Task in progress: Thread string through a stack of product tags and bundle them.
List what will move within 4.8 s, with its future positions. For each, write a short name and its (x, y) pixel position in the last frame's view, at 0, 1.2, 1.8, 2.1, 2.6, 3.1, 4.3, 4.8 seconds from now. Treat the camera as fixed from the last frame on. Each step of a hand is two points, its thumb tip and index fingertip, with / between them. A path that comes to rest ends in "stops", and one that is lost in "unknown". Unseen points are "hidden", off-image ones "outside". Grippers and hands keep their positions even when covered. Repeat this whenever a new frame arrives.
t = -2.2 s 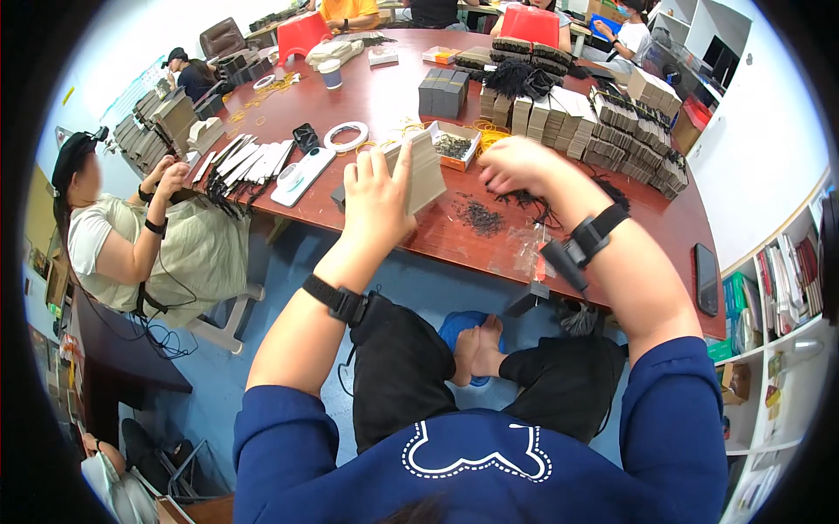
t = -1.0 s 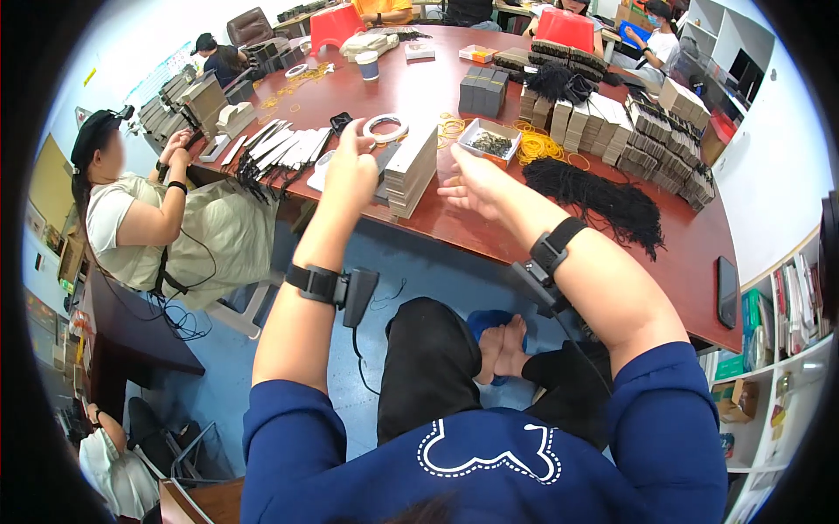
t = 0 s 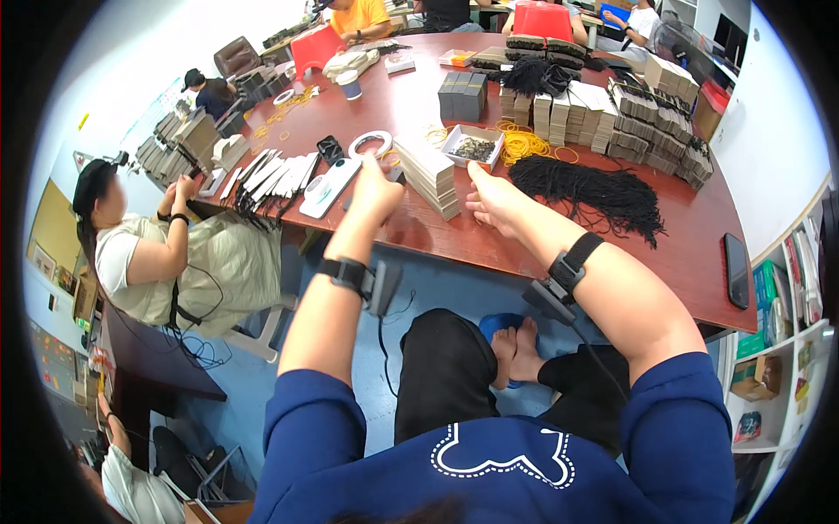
tall stack of beige tags: (429, 174) (406, 189) (407, 197) (394, 191) stops
short stack of beige tags: hidden hidden (404, 164) (401, 159) (446, 205) (434, 209) stops
left hand: (395, 186)/(378, 153) (353, 210)/(368, 163) (402, 192)/(385, 165) (400, 186)/(384, 161) (445, 229)/(429, 209) (375, 232)/(348, 191) (439, 218)/(422, 198) (445, 232)/(443, 229)
right hand: (468, 162)/(472, 187) (450, 186)/(444, 190) (557, 202)/(544, 206) (620, 274)/(607, 271) (631, 354)/(620, 353) (616, 361)/(603, 361) (590, 365)/(576, 369) (579, 364)/(569, 365)

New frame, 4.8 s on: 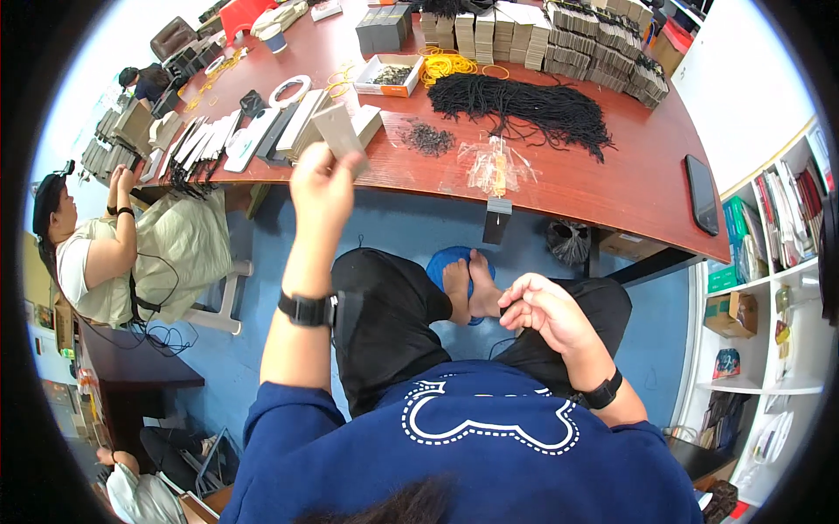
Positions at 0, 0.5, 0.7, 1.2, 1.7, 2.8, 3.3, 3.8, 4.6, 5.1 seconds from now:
beige tag with a hole: (340, 135) (490, 254) (490, 243) (483, 224) (495, 223) stops
black string: hidden hidden hidden hidden hidden (549, 140) (587, 103) (581, 187) (520, 277) (480, 276)
left hand: (354, 155)/(353, 153) (475, 269)/(474, 269) (450, 283)/(450, 279) (417, 309)/(422, 302) (346, 158)/(324, 124) (433, 312)/(437, 295) (472, 276)/(481, 277) (569, 152)/(578, 161) (474, 263)/(477, 265) (470, 276)/(477, 269)
right hand: (524, 289)/(513, 291) (497, 245)/(502, 245) (497, 239)/(503, 237) (491, 215)/(496, 218) (510, 244)/(513, 245) (552, 149)/(556, 138) (593, 93)/(587, 97) (594, 214)/(595, 214) (562, 300)/(560, 297) (486, 272)/(493, 266)

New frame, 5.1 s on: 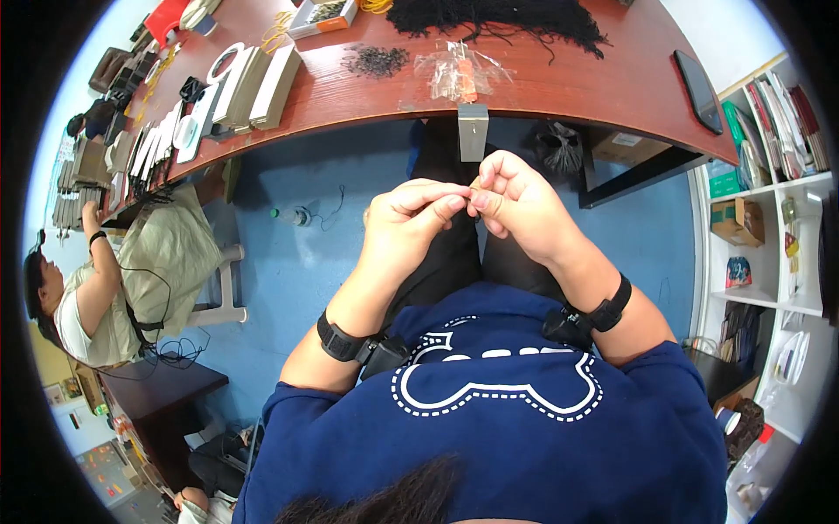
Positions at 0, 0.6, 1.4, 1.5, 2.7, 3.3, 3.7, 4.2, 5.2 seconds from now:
black string: (469, 198) (483, 156) (488, 163) (485, 162) (471, 203) (469, 196) (468, 182) (470, 180) (469, 188)
left hand: (458, 200)/(464, 191) (467, 158)/(470, 147) (372, 85)/(370, 81) (394, 104)/(393, 98) (458, 206)/(461, 195) (462, 204)/(457, 200) (456, 188)/(452, 189) (460, 187)/(453, 186) (455, 194)/(457, 181)
right hand: (475, 191)/(482, 184) (488, 162)/(476, 171) (493, 170)/(484, 177) (491, 169)/(483, 176) (478, 202)/(477, 217) (476, 192)/(475, 194) (475, 188)/(474, 195) (479, 181)/(475, 191) (472, 189)/(471, 193)

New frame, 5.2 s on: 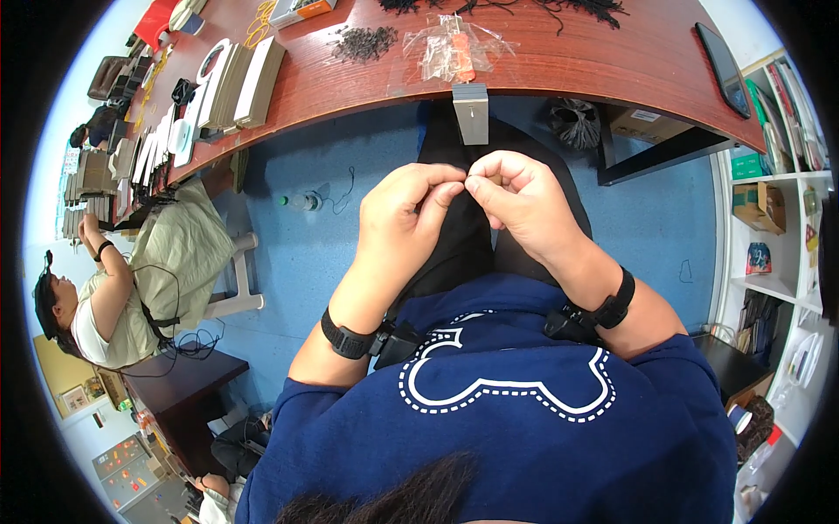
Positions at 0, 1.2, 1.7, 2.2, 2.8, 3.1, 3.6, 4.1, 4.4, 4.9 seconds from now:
black string: (467, 178) (469, 186) (473, 205) (479, 199) (474, 205) (485, 199) (490, 193) (481, 191) (474, 196) (473, 196)
left hand: (451, 185)/(453, 171) (471, 200)/(468, 197) (478, 212)/(475, 217) (472, 210)/(470, 214) (473, 208)/(474, 210) (471, 207)/(471, 206) (466, 199)/(462, 196) (468, 197)/(469, 184) (465, 194)/(464, 193) (465, 187)/(462, 190)
right hand: (470, 180)/(469, 184) (477, 199)/(480, 192) (485, 206)/(480, 199) (480, 195)/(482, 191) (491, 207)/(488, 201) (488, 207)/(482, 193) (486, 197)/(489, 190) (482, 197)/(477, 188) (478, 195)/(474, 192) (482, 192)/(481, 192)

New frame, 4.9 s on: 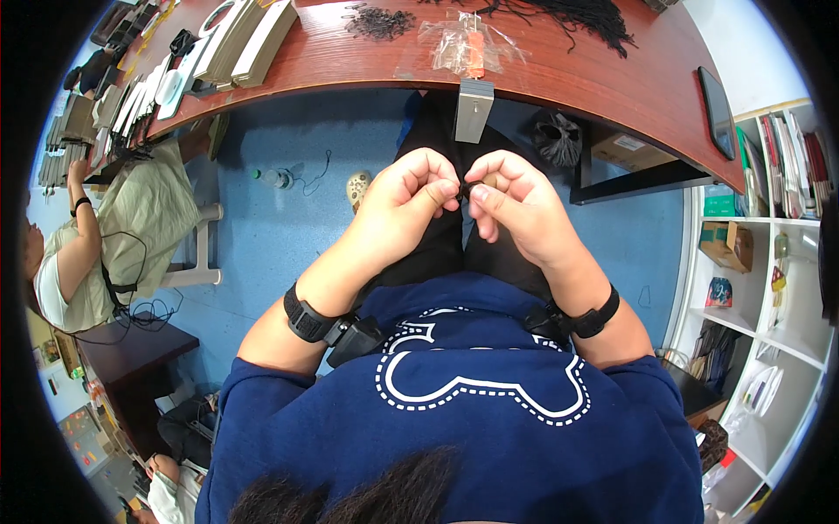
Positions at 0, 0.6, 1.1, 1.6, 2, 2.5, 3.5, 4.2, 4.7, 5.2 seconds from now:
beige tag with a hole: (472, 119) (472, 119) (472, 119) (472, 119) (472, 119) (475, 116) (490, 142) (495, 141) (488, 201) (478, 193)
black string: (464, 191) (467, 197) (467, 188) (470, 172) (477, 125) (485, 134) (486, 122) (496, 138) (492, 192) (471, 181)
left hand: (457, 182)/(454, 184) (461, 180)/(460, 185) (460, 184)/(469, 171) (449, 180)/(449, 181) (463, 183)/(461, 184) (453, 144)/(455, 109) (463, 141)/(466, 132) (475, 131)/(477, 138) (472, 210)/(488, 189) (459, 175)/(456, 175)
right hand: (475, 188)/(472, 188) (473, 196)/(471, 183) (473, 193)/(467, 190) (515, 150)/(495, 160) (488, 133)/(476, 130) (489, 140)/(492, 117) (488, 152)/(484, 167) (486, 156)/(492, 173) (477, 198)/(478, 188) (475, 178)/(472, 203)

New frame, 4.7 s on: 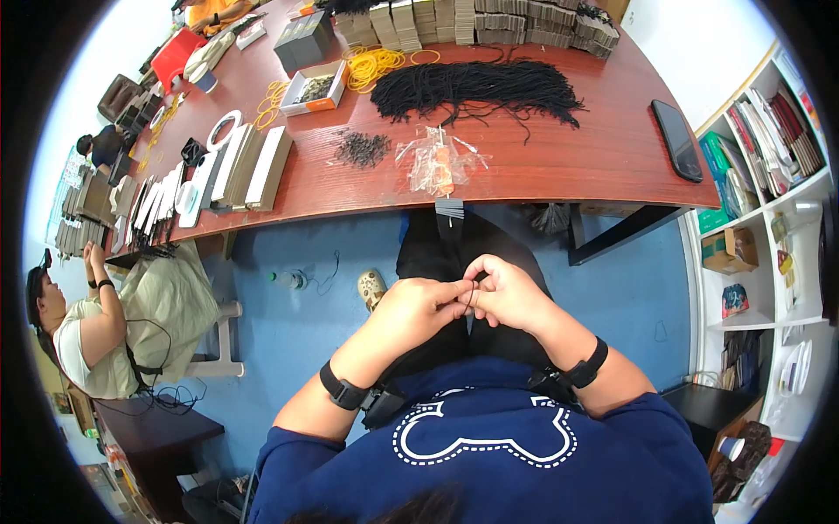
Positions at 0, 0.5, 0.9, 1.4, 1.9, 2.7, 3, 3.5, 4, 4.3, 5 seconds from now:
beige tag with a hole: (471, 296) (461, 291) (516, 253) (620, 118) (637, 144) stops
beige tag with a hole: hidden hidden hidden hidden (296, 152) (448, 258) (445, 249) (444, 241) (444, 234) stops
black string: (472, 290) (454, 283) (450, 242) (622, 95) (616, 101) stops
black string: hidden hidden hidden hidden hidden hidden hidden hidden hidden (519, 108) (497, 185)
left hand: (461, 304)/(472, 284) (446, 276)/(444, 276) (380, 223)/(380, 217) (290, 177)/(273, 158) (297, 164)/(280, 156) (392, 225)/(393, 226) (294, 171)/(280, 143) (346, 444)/(502, 335) (302, 187)/(349, 214) (324, 165)/(341, 161) (437, 134)/(457, 138)
right hand: (465, 292)/(465, 283) (460, 276)/(462, 296) (508, 255)/(522, 238) (599, 116)/(617, 96) (539, 172)/(543, 145) (459, 242)/(463, 245) (459, 237)/(472, 243) (462, 233)/(469, 236) (520, 163)/(514, 158) (525, 122)/(524, 118) (555, 221)/(551, 222)

